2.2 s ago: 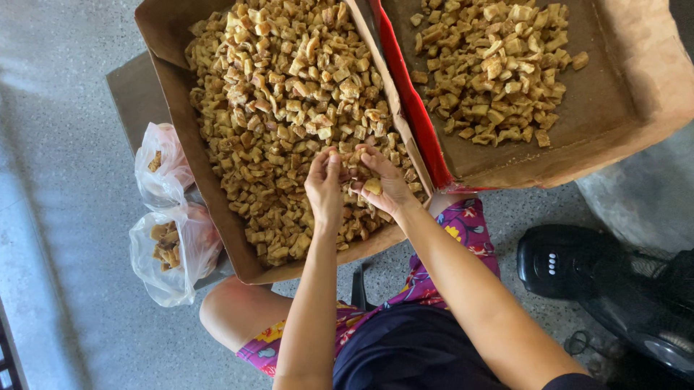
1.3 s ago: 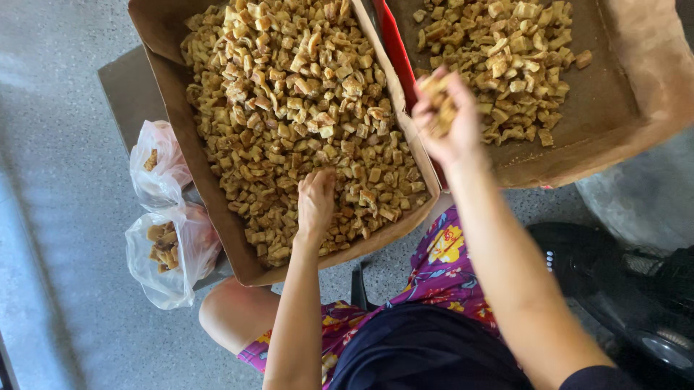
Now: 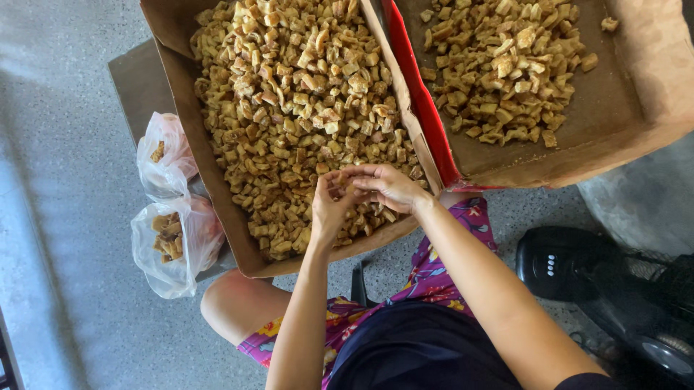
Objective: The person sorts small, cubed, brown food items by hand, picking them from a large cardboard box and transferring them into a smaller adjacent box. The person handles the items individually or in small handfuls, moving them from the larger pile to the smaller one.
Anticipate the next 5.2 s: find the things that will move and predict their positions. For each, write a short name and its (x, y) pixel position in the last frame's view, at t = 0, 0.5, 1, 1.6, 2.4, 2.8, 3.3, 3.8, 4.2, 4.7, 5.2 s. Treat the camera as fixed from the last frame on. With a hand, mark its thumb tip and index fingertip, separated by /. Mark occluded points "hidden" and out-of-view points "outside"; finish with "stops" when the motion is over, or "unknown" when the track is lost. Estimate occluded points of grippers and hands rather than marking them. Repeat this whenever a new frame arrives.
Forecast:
handful of brown food cubes: (347, 186) (352, 183) (351, 179) (365, 166) (388, 161) (369, 171) (375, 160) (375, 157) (371, 158) (379, 167) (377, 160)
left hand: (357, 190)/(341, 177) (344, 182)/(340, 168) (352, 186)/(345, 170) (347, 189)/(335, 165) (350, 203)/(338, 176) (334, 179)/(328, 160) (336, 165)/(331, 154) (357, 203)/(345, 192) (330, 153)/(336, 143) (369, 149)/(380, 135) (378, 184)/(369, 170)
right hand: (358, 180)/(345, 172) (362, 173)/(349, 170) (364, 174)/(356, 167) (377, 163)/(365, 146) (393, 141)/(388, 138) (389, 135)/(367, 139) (394, 132)/(368, 132) (396, 133)/(373, 133) (397, 132)/(362, 131) (402, 135)/(366, 147) (401, 135)/(368, 132)

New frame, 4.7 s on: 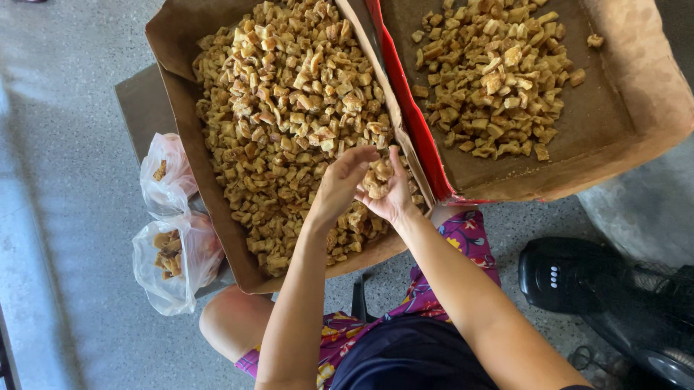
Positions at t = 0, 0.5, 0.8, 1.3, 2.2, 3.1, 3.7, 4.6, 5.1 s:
handful of brown food cubes: (376, 179) (374, 172) (373, 169) (366, 195) (372, 171) (373, 169) (378, 169) hidden hidden
left hand: (364, 162)/(375, 148) (375, 196)/(366, 182) (332, 183)/(347, 180) (344, 167)/(347, 174) (369, 195)/(366, 181) (356, 179)/(360, 170) (364, 222)/(337, 192) (362, 227)/(345, 202) (343, 227)/(330, 212)
right hand: (397, 147)/(363, 159) (397, 148)/(365, 145) (391, 146)/(368, 144) (359, 167)/(348, 173) (392, 148)/(369, 144) (390, 151)/(370, 146) (394, 145)/(379, 141) (441, 86)/(427, 95) (375, 158)/(368, 161)

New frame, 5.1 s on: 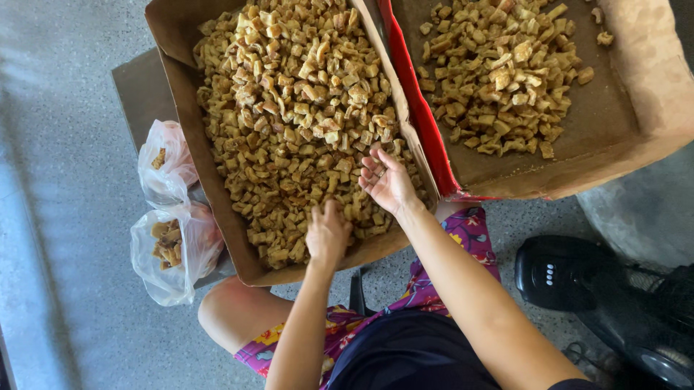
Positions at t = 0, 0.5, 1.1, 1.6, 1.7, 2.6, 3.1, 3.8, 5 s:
handful of brown food cubes: hidden (358, 172) (375, 167) (376, 173) (377, 174) (366, 187) (370, 190) (379, 170) (377, 175)
left hand: (345, 221)/(332, 205) (346, 152)/(361, 155) (364, 206)/(356, 187) (375, 184)/(377, 174) (369, 181)/(369, 176) (354, 165)/(347, 172) (361, 166)/(361, 160) (360, 170)/(357, 151) (363, 170)/(367, 143)
right hand: (380, 152)/(373, 154) (383, 143)/(352, 149) (389, 143)/(372, 136) (393, 143)/(363, 150) (393, 142)/(365, 151) (368, 159)/(357, 168) (372, 157)/(366, 171) (394, 145)/(374, 139) (389, 148)/(366, 148)

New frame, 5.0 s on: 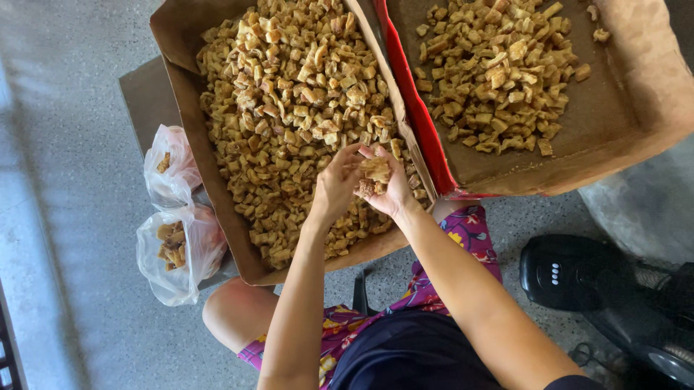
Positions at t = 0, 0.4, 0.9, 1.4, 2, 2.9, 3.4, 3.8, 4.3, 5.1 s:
handful of brown food cubes: hidden hidden hidden hidden hidden hidden (314, 200) (334, 190) (333, 183) (344, 182)
left hand: (357, 170)/(360, 144) (370, 178)/(371, 154) (348, 163)/(350, 163) (335, 164)/(346, 158) (326, 198)/(306, 175) (323, 230)/(303, 216) (297, 198)/(303, 187) (323, 178)/(333, 170) (340, 183)/(335, 174) (345, 181)/(342, 180)
right hand: (382, 149)/(360, 149) (381, 149)/(360, 151) (367, 156)/(354, 164) (370, 154)/(357, 159) (393, 142)/(367, 144) outside (351, 165)/(339, 164) (345, 181)/(334, 173) (351, 180)/(341, 172) (356, 166)/(349, 167)

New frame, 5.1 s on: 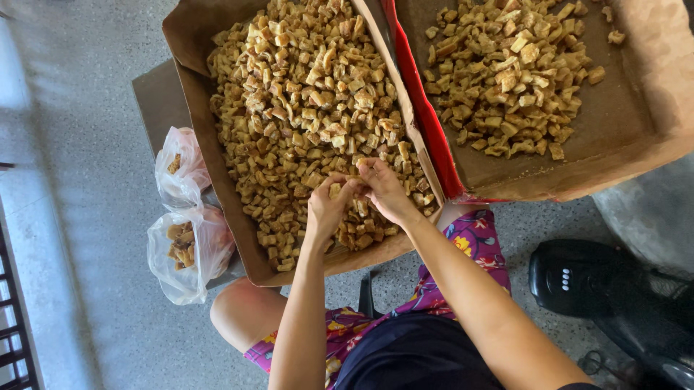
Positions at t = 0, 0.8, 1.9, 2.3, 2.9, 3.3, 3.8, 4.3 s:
handful of brown food cubes: (351, 183) (365, 181) (354, 192) (351, 186) (360, 189) (372, 175) (373, 173) (528, 52)
left hand: (352, 182)/(350, 182) (353, 183)/(354, 169) (341, 173)/(344, 179) (326, 171)/(339, 179) (350, 181)/(346, 176) (363, 183)/(366, 167) (356, 209)/(327, 178) (363, 225)/(353, 197)
right hand: (364, 168)/(357, 169) (386, 151)/(364, 163) (356, 177)/(346, 179) (358, 176)/(346, 177) (361, 174)/(357, 173) (394, 149)/(364, 154) (390, 153)/(368, 151) (558, 2)/(557, 7)

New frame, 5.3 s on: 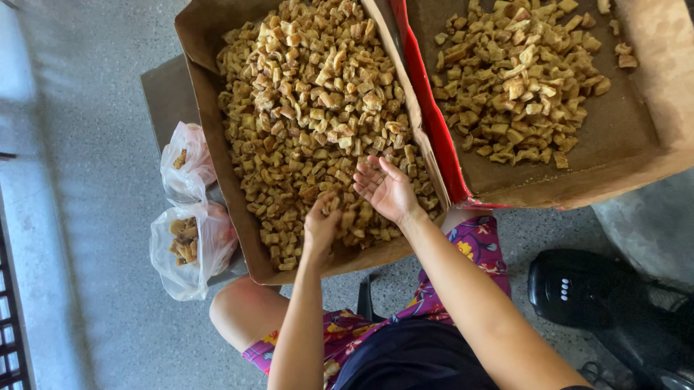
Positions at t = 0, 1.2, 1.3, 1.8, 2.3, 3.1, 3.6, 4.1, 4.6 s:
handful of brown food cubes: (331, 206) (361, 193) (357, 192) (347, 194) (371, 186) (369, 188) (366, 191) (383, 176) (382, 174)
left hand: (339, 212)/(335, 194) (353, 198)/(350, 184) (348, 195)/(343, 184) (350, 194)/(343, 187) (341, 194)/(335, 184) (346, 155)/(363, 158) (328, 148)/(351, 146) (331, 184)/(323, 175) (340, 219)/(337, 205)
right hand: (383, 160)/(370, 160) (367, 172)/(358, 169) (364, 171)/(352, 173) (357, 182)/(348, 179) (380, 161)/(357, 161) (384, 160)/(362, 176) (380, 161)/(353, 170) (402, 150)/(379, 153) (405, 150)/(384, 148)

